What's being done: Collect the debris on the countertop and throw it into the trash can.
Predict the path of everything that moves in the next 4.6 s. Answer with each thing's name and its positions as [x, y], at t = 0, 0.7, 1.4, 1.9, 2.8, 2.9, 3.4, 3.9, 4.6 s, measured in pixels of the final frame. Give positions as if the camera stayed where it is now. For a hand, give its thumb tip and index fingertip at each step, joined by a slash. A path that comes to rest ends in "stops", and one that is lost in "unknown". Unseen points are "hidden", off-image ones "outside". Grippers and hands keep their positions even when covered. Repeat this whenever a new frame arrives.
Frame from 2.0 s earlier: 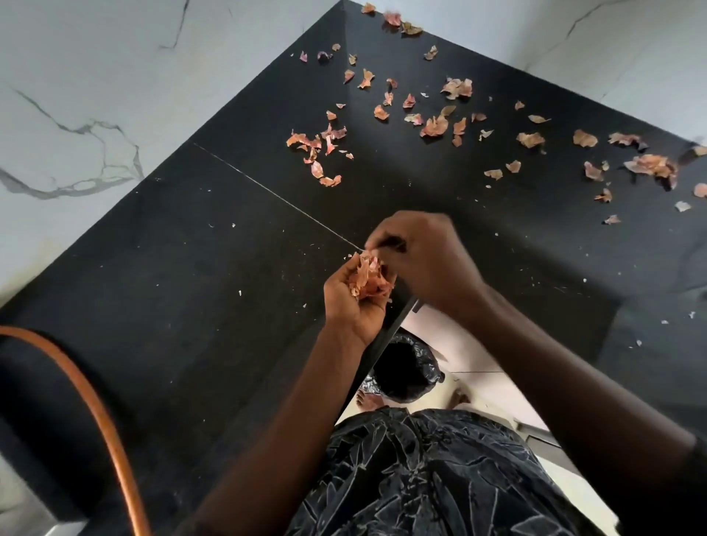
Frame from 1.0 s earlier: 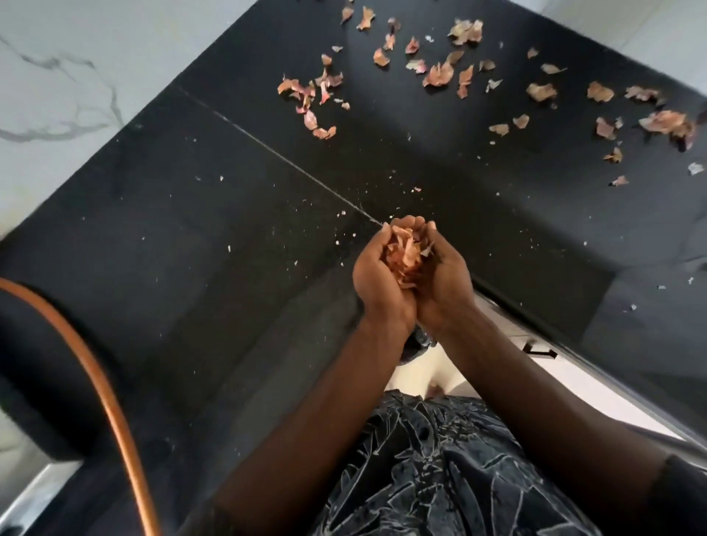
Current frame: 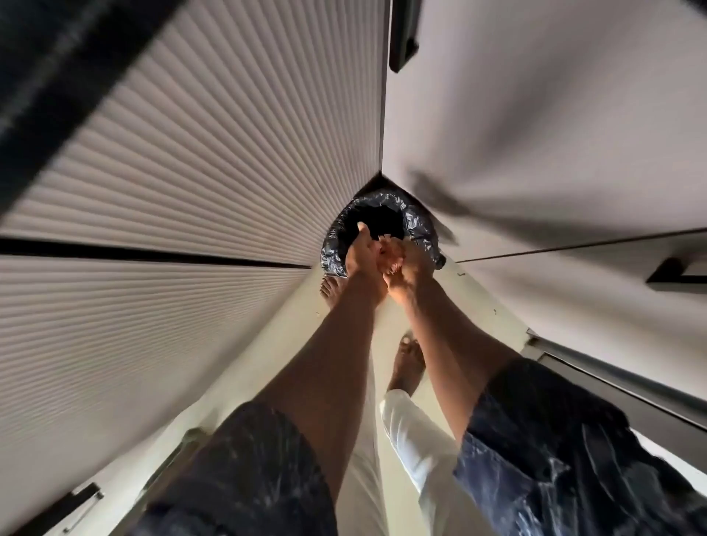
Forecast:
left hand: [366, 228]/[385, 241] [432, 255]/[412, 247] unknown
right hand: [394, 247]/[386, 246] [456, 223]/[428, 245] unknown

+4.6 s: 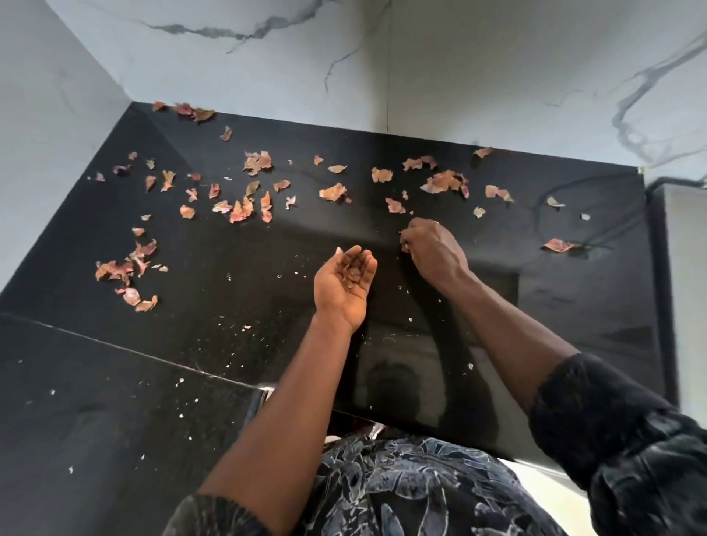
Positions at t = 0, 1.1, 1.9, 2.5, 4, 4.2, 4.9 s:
handful of onion peels: [352, 275] [360, 288] [361, 287] [373, 292] [500, 268] [493, 267] [486, 269]
small pink onion peel: [405, 248] [405, 248] [414, 269] hidden hidden hidden hidden
broad red onion peel: [558, 245] [558, 245] [558, 245] [558, 245] hidden [551, 247] [494, 263]
left hand: [344, 252]/[363, 251] [355, 262]/[373, 260] [355, 261]/[375, 258] [366, 270]/[387, 269] [505, 251]/[524, 253] [505, 245]/[521, 252] [490, 246]/[513, 252]
right hand: [419, 246]/[411, 252] [418, 213]/[403, 197] [420, 266]/[407, 264] [394, 271]/[384, 271] [539, 236]/[528, 238] [561, 257]/[550, 243] [513, 252]/[505, 253]

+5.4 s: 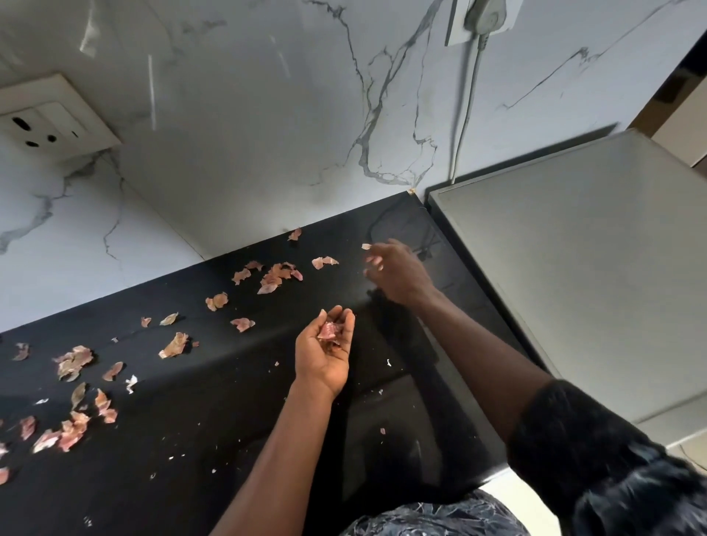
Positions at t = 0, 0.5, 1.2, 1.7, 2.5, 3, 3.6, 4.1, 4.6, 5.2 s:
handful of onion peels: [330, 333] [330, 332] [323, 333] [311, 340] [277, 350] [290, 348] [277, 347] [277, 349] [285, 350] [282, 352]
pale curved onion peel: [366, 246] [366, 246] [362, 269] hidden hidden hidden hidden hidden hidden hidden
small brown onion peel: [295, 235] [295, 235] [295, 235] [295, 235] [294, 232] [309, 283] hidden hidden hidden hidden
large clump of onion peel: [278, 276] [278, 276] [278, 276] [278, 276] [278, 276] [278, 276] [268, 279] [265, 294] stops
left hand: [330, 312]/[343, 310] [329, 310]/[345, 310] [320, 313]/[337, 311] [305, 322]/[316, 314] [271, 330]/[286, 325] [281, 329]/[298, 322] [267, 332]/[280, 326] [267, 335]/[280, 329] [273, 337]/[285, 329] [271, 340]/[283, 327]
right hand: [368, 270]/[365, 260] [397, 248]/[391, 248] [372, 267]/[366, 273] [305, 314]/[300, 311] [312, 255]/[290, 245] [313, 285]/[307, 284] [284, 283]/[269, 266] [309, 283]/[302, 281] [257, 328]/[261, 324] [312, 301]/[304, 308]

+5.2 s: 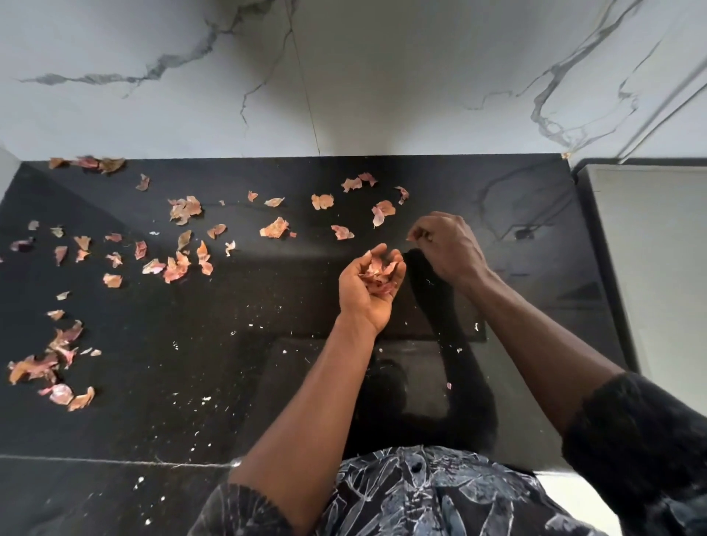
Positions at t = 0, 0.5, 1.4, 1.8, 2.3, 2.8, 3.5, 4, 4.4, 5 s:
handful of onion peels: [379, 274] [374, 274] [374, 276] [356, 273] [347, 275] [338, 281] [316, 277] [315, 275] [316, 272] [318, 265]
left hand: [372, 259]/[388, 250] [366, 254]/[382, 251] [364, 261]/[379, 257] [346, 261]/[363, 256] [337, 261]/[353, 256] [326, 265]/[340, 255] [304, 264]/[318, 251] [307, 264]/[319, 251] [307, 259]/[321, 247] [309, 255]/[324, 241]
right hand: [424, 237]/[414, 240] [409, 205]/[390, 202] [383, 252]/[376, 252] [368, 224]/[365, 218] [388, 240]/[381, 240] [340, 246]/[337, 241] [339, 236]/[335, 235] [377, 212]/[369, 200] [362, 225]/[357, 224] [370, 191]/[353, 179]

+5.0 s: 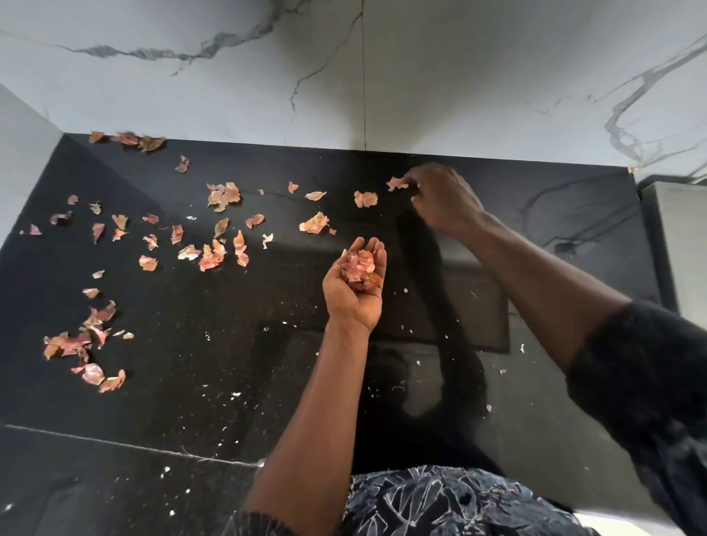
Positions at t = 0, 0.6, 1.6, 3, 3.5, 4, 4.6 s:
handful of onion peels: [359, 267] [366, 267] [334, 274] [267, 348] [251, 361] [232, 376] [243, 333]
ragged purple-brown onion peel: [400, 182] [413, 215] hidden hidden hidden hidden hidden
broad orange onion peel: [314, 223] [314, 223] [314, 223] [314, 223] [314, 223] [297, 233] [305, 230]
left hand: [352, 256]/[368, 242] [358, 251]/[375, 240] [322, 257]/[339, 244] [255, 327]/[276, 320] [261, 330]/[296, 315] [214, 359]/[242, 345] [225, 315]/[253, 296]
right hand: [421, 194]/[403, 180] [421, 212]/[413, 215] [369, 242]/[358, 211] [359, 292]/[350, 291] [248, 365]/[243, 366] [291, 255]/[279, 247] [324, 213]/[301, 194]

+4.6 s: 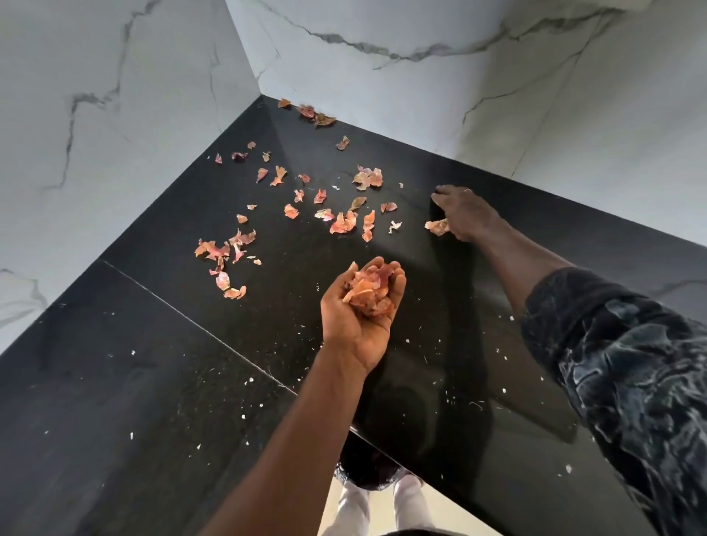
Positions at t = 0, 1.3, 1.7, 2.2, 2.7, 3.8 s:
handful of onion peels: [369, 290] [355, 292] [346, 292] [349, 287] [339, 292] [326, 293]
broad orange onion peel: [437, 227] [437, 227] [429, 230] [410, 263] hidden hidden
small white peel scrap: [394, 227] [394, 227] [394, 227] [394, 227] [394, 227] [327, 257]
left hand: [362, 268]/[388, 262] [340, 278]/[368, 267] [331, 277]/[355, 269] [334, 272]/[358, 264] [322, 276]/[345, 266] [304, 280]/[328, 269]
right hand: [452, 221]/[437, 198] [355, 293]/[348, 289] [430, 245]/[430, 219] [417, 257]/[412, 257] [331, 267]/[329, 256] [326, 253]/[321, 247]

